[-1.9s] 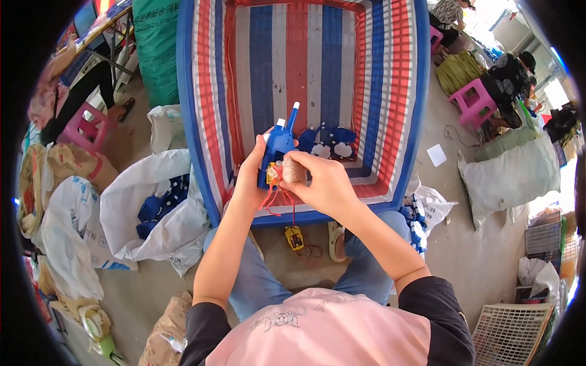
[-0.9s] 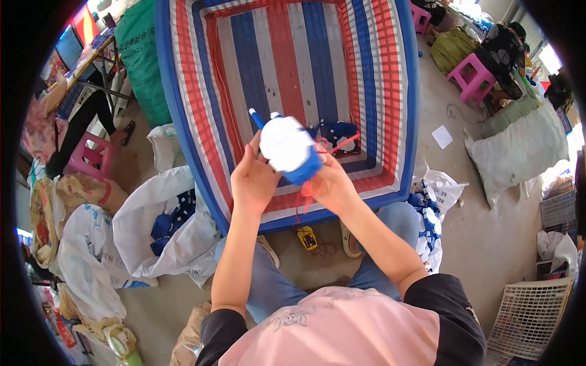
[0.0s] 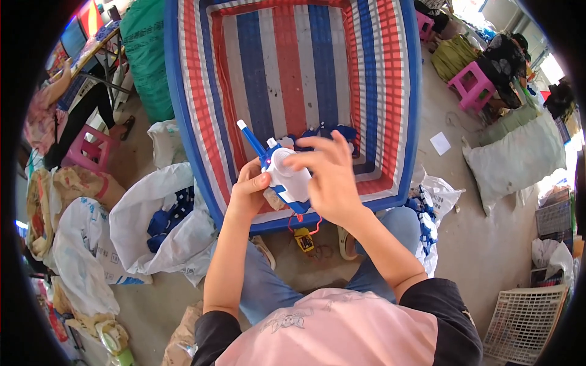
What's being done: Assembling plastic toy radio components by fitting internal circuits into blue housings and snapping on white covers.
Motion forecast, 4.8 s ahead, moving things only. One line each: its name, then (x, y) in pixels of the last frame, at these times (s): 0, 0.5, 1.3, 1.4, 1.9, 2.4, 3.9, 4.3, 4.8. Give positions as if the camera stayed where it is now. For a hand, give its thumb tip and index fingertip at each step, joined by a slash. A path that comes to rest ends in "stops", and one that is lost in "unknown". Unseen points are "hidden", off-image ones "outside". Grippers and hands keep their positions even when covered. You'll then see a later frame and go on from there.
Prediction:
yellow battery tester with red wires: (274, 198) (288, 167) (298, 145) (313, 135) (292, 124) (314, 141) (279, 189) (278, 201) (277, 217)
blue and white toy walkie-talkie: (287, 177) (242, 171) hidden hidden hidden hidden hidden hidden hidden
blue and white toy walkie-talkie: hidden hidden hidden hidden (286, 140) (267, 168) (265, 180) (280, 189) (293, 195)
left hand: (265, 176)/(281, 154) (202, 173)/(246, 135) (149, 219)/(128, 200) (169, 207)/(152, 189) (236, 174)/(233, 153) (249, 141)/(278, 144) (246, 156)/(271, 157) (233, 198)/(280, 154) (265, 200)/(284, 171)
right hand: (319, 173)/(299, 161) (290, 186)/(276, 165) (296, 147)/(298, 150) (306, 135)/(308, 137) (297, 123)/(297, 125) (325, 160)/(310, 132) (288, 195)/(285, 171) (294, 208)/(280, 190) (325, 189)/(304, 185)

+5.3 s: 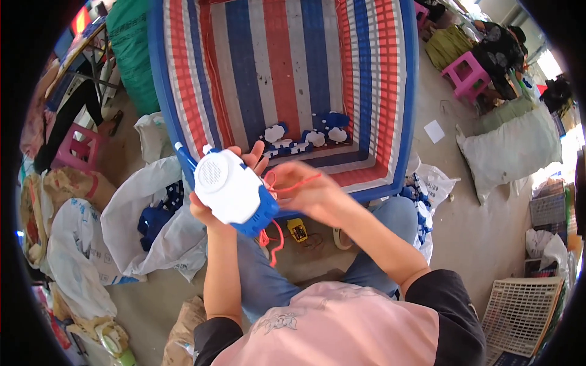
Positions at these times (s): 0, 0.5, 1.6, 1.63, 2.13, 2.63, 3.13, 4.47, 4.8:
yellow battery tester with red wires: (271, 183) (234, 184) (276, 149) (276, 150) (298, 146) (284, 170) (285, 157) (276, 183) (281, 183)
blue and white toy walkie-talkie: (233, 192) (176, 192) hidden hidden hidden hidden hidden hidden hidden
blue and white toy walkie-talkie: hidden hidden (263, 142) (265, 139) (266, 147) (272, 154) (268, 146) (290, 163) (295, 164)
left hand: (186, 203)/(239, 148) (181, 213)/(153, 175) (258, 150)/(251, 124) (257, 147)/(249, 123) (237, 134)/(278, 132) (261, 138)/(283, 146) (255, 141)/(278, 142) (274, 162)/(279, 150) (282, 162)/(284, 151)
right hand: (288, 204)/(275, 172) (244, 187)/(240, 184) (288, 149)/(276, 146) (288, 150)/(274, 147) (305, 161)/(302, 127) (297, 174)/(290, 155) (294, 162)/(292, 145) (331, 151)/(320, 145) (328, 154)/(319, 151)

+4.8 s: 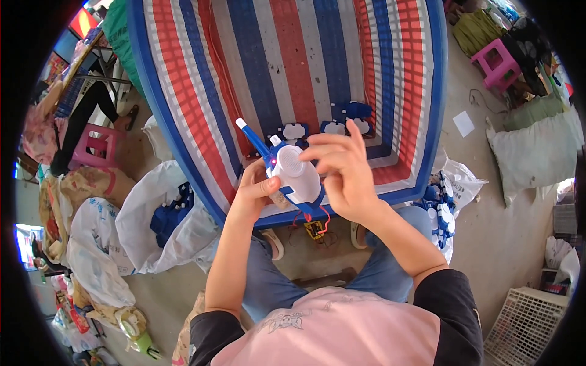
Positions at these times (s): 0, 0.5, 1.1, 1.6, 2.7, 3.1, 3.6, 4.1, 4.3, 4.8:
yellow battery tester with red wires: (279, 199) (290, 165) (297, 145) (315, 128) (287, 192) (287, 185) (284, 164) (276, 196) (272, 210) (281, 217)
blue and white toy walkie-talkie: (296, 177) (253, 181) (129, 206) hidden hidden hidden hidden hidden hidden hidden
blue and white toy walkie-talkie: (317, 140) (317, 140) hidden hidden (277, 173) (275, 172) (265, 162) (286, 176) (297, 196) (307, 205)
left hand: (277, 180)/(286, 159) (204, 192)/(254, 138) (142, 213)/(117, 201) (212, 197)/(209, 173) (275, 147)/(290, 157) (271, 147)/(286, 153) (247, 143)/(267, 143) (239, 188)/(289, 137) (270, 197)/(292, 169) (285, 197)/(305, 183)
right hand: (332, 168)/(317, 169) (281, 196)/(267, 175) (298, 146)/(299, 148) (311, 130)/(316, 130) (300, 192)/(288, 177) (293, 196)/(289, 172) (292, 172)/(288, 147) (298, 193)/(284, 171) (310, 157)/(301, 150) (312, 158)/(307, 156)

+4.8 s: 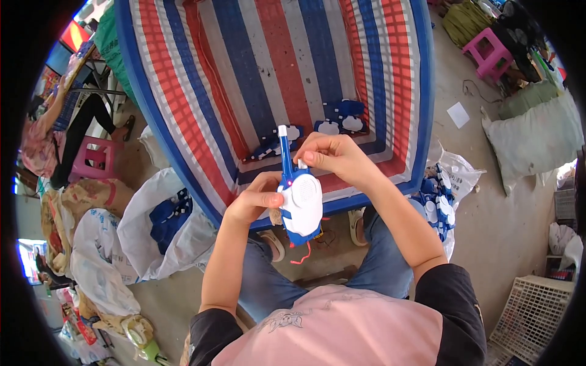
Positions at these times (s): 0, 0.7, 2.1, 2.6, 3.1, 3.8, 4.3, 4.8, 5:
yellow battery tester with red wires: (276, 216) (262, 198) (254, 187) (322, 122) (296, 110) (273, 187) (289, 194) (440, 153) (447, 185)
blue and white toy walkie-talkie: (301, 203) (283, 181) (168, 192) hidden hidden hidden hidden hidden hidden
blue and white toy walkie-talkie: (349, 108) (349, 108) (349, 108) (349, 108) (318, 133) (278, 168) (270, 166) (441, 116) (451, 168)
left hand: (277, 197)/(298, 182) (251, 175)/(276, 157) (140, 224)/(147, 166) (151, 224)/(130, 209) (216, 185)/(203, 155) (234, 143)/(264, 141) (212, 147)/(247, 130) (253, 152)/(278, 148) (256, 152)/(276, 150)
right hand: (302, 156)/(297, 155) (291, 200)/(302, 172) (265, 184)/(265, 189) (320, 127)/(328, 120) (302, 109)/(299, 110) (287, 201)/(275, 167) (297, 208)/(288, 171) (449, 157)/(446, 145) (450, 178)/(450, 177)

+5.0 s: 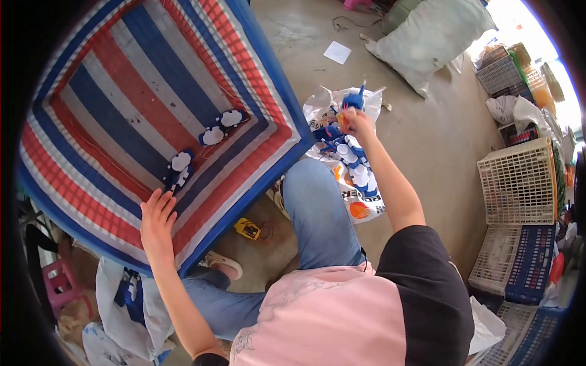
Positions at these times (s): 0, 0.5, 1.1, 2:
yellow battery tester with red wires: (346, 121) (336, 136) (216, 147) (228, 145)
left hand: (141, 203)/(160, 189) (159, 193)/(172, 187) (167, 208)/(164, 195) (180, 219)/(160, 200)
right hand: (345, 112)/(345, 112) (330, 133)/(335, 133) (213, 138)/(216, 134) (217, 140)/(211, 124)

